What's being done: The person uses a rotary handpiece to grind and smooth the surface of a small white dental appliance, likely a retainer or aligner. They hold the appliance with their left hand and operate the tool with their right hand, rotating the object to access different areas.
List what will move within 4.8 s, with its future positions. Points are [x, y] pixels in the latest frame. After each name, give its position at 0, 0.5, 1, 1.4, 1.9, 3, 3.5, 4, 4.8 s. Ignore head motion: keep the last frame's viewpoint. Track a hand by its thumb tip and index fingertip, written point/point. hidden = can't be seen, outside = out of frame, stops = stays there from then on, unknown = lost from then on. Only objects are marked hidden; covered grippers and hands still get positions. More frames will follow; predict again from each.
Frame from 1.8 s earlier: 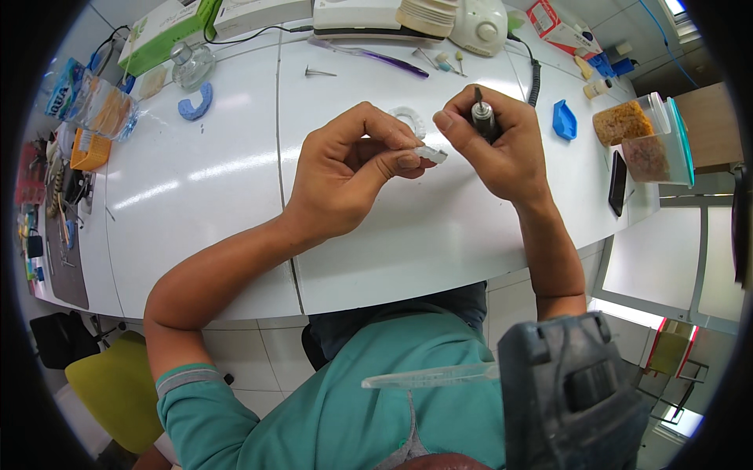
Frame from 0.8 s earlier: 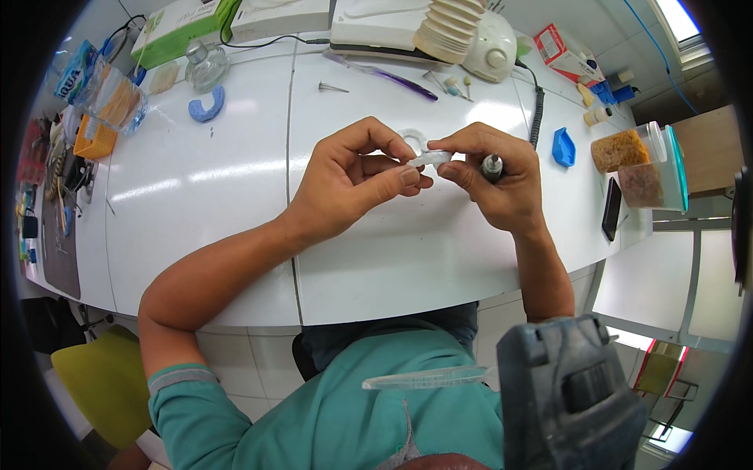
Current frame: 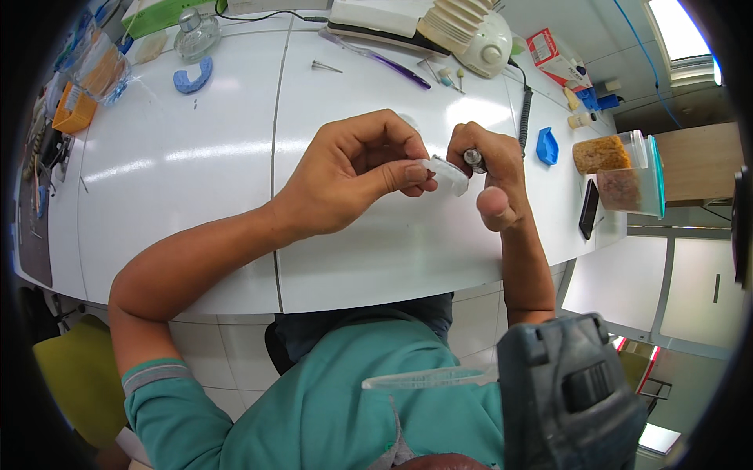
clear dental retainer: [446, 173] [449, 177] [449, 180] [431, 153] [402, 145] [442, 153] [432, 152] [423, 142] [439, 155]
dark gray rotary handpiece: [473, 159] [459, 167] [456, 169] [476, 146] [454, 147] [555, 156] [559, 161] [490, 124] [527, 91]
left hand: [419, 170]/[419, 159] [423, 177]/[420, 168] [422, 180]/[424, 167] [407, 156]/[402, 145] [387, 148]/[377, 140] [423, 160]/[417, 150] [415, 161]/[410, 151] [410, 152]/[399, 145] [424, 165]/[412, 159]
right hand: [475, 203]/[459, 165] [442, 227]/[452, 172] [453, 221]/[449, 176] [442, 175]/[463, 143] [443, 153]/[457, 140] [573, 184]/[557, 161] [567, 169]/[547, 130] [441, 104]/[445, 85] [478, 72]/[475, 94]

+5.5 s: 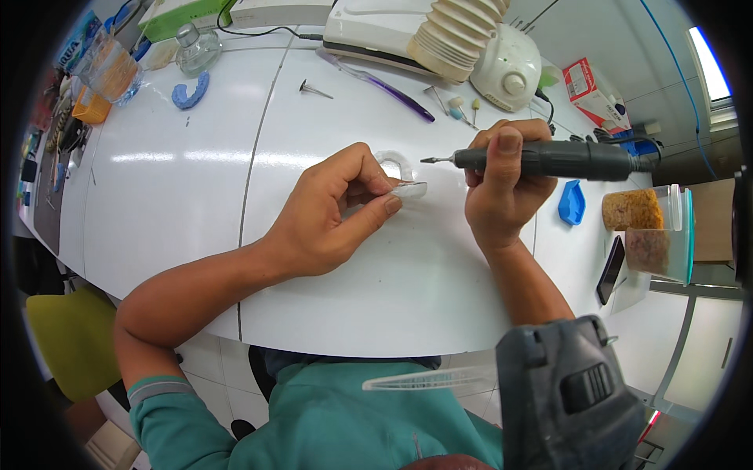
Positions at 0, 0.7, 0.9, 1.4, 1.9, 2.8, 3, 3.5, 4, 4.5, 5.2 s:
clear dental retainer: [409, 189] [407, 187] [410, 188] [409, 193] [162, 280] [284, 193] [294, 188] [309, 184] [326, 181] [428, 202] [422, 193]
dark gray rotary handpiece: [547, 160] [514, 247] [522, 247] [521, 249] [654, 294] [591, 221] [540, 262] [551, 225] [552, 208] [481, 247] [501, 240]
black magnifier glasses: hidden hidden hidden hidden [546, 324] [458, 212] [438, 185] [269, 153] [262, 134] stops
left hand: [391, 203]/[381, 195] [388, 199]/[383, 188] [389, 200]/[385, 187] [391, 204]/[388, 187] [111, 276]/[129, 254] [312, 250]/[302, 235] [345, 178]/[349, 151] [228, 138]/[221, 141] [341, 165]/[334, 136] [414, 215]/[401, 196] [409, 205]/[403, 195]
right hand: [497, 125]/[497, 141] [484, 256]/[482, 190] [498, 264]/[491, 189] [472, 225]/[494, 202] [641, 367]/[632, 309] [541, 252]/[574, 223] [500, 209]/[527, 183] [527, 176]/[506, 147] [549, 168]/[514, 146] [434, 220]/[441, 196] [460, 210]/[468, 183]

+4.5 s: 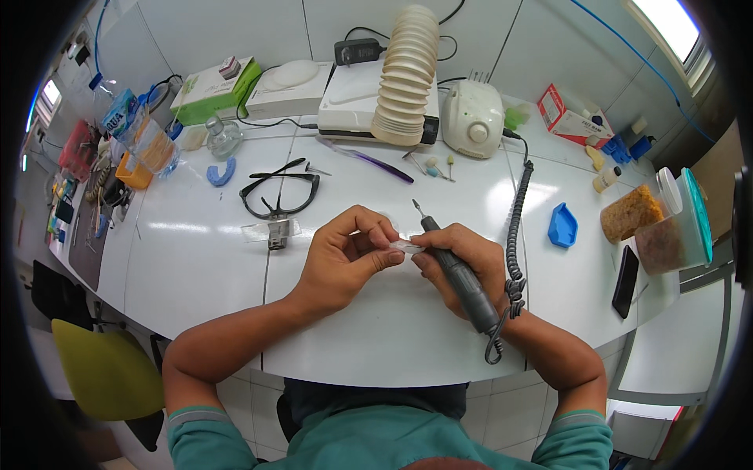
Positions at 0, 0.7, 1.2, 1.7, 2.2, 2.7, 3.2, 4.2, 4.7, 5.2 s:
dark gray rotary handpiece: [461, 278] [481, 270] [500, 279] [495, 284] stops
right hand: [417, 262]/[418, 240] [438, 250]/[444, 226] [447, 261]/[454, 247] [438, 268]/[449, 253] [437, 268]/[448, 253] [436, 264]/[448, 252] stops

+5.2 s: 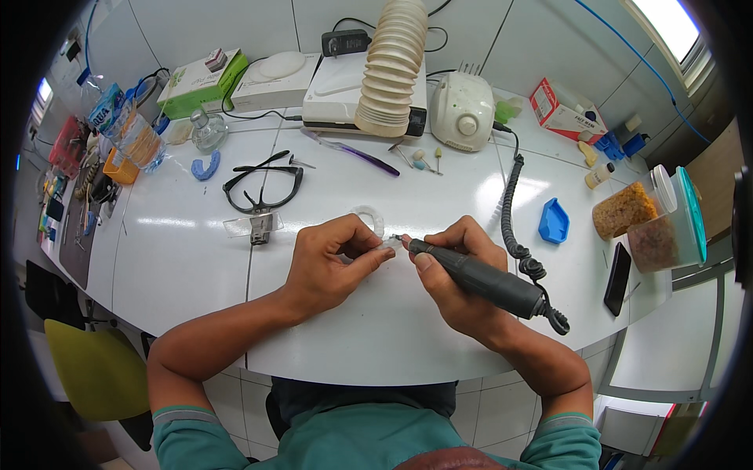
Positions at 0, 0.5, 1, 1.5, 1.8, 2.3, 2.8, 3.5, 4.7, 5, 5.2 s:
dark gray rotary handpiece: [479, 278] [479, 279] [477, 280] [479, 278] [478, 278] [476, 280] [474, 281] [480, 278] [453, 267] [454, 266] [447, 275]
left hand: [387, 255]/[375, 250] [386, 254]/[375, 251] [388, 254]/[375, 249] [387, 252]/[372, 249] [387, 252]/[375, 250] [388, 252]/[376, 250] [388, 254]/[377, 250] [388, 250]/[376, 248] [382, 247]/[371, 239] stops
right hand: [420, 259]/[432, 246] [418, 259]/[432, 246] [417, 258]/[432, 246] [420, 255]/[434, 248] [419, 258]/[433, 248] [417, 260]/[432, 247] [416, 260]/[431, 249] [421, 254]/[434, 244] [407, 251]/[413, 231] [407, 250]/[413, 232] [401, 255]/[408, 236]

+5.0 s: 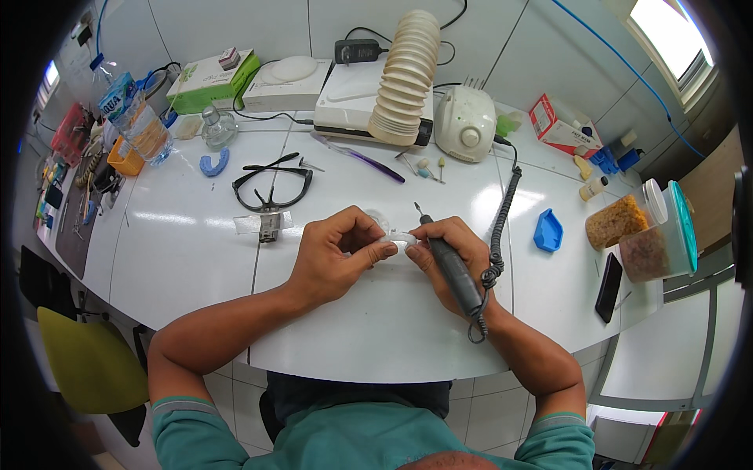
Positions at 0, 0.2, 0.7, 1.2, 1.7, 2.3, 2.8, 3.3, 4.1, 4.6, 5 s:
clear dental retainer: [400, 237] [396, 241] [379, 234] [389, 245] [387, 248] stops
dark gray rotary handpiece: [454, 269] [448, 277] [493, 256] [480, 281] [479, 297] stops
left hand: [387, 249]/[376, 242] [387, 248]/[376, 237] [374, 228]/[368, 218] [385, 238]/[379, 225] [384, 241]/[378, 233] [382, 241]/[375, 235] stops
right hand: [410, 253]/[417, 235] [405, 257]/[412, 239] [453, 232]/[457, 204] [434, 264]/[433, 234] [427, 278]/[429, 251] [423, 279]/[426, 252] [424, 278]/[426, 253] [422, 275]/[425, 253] stops

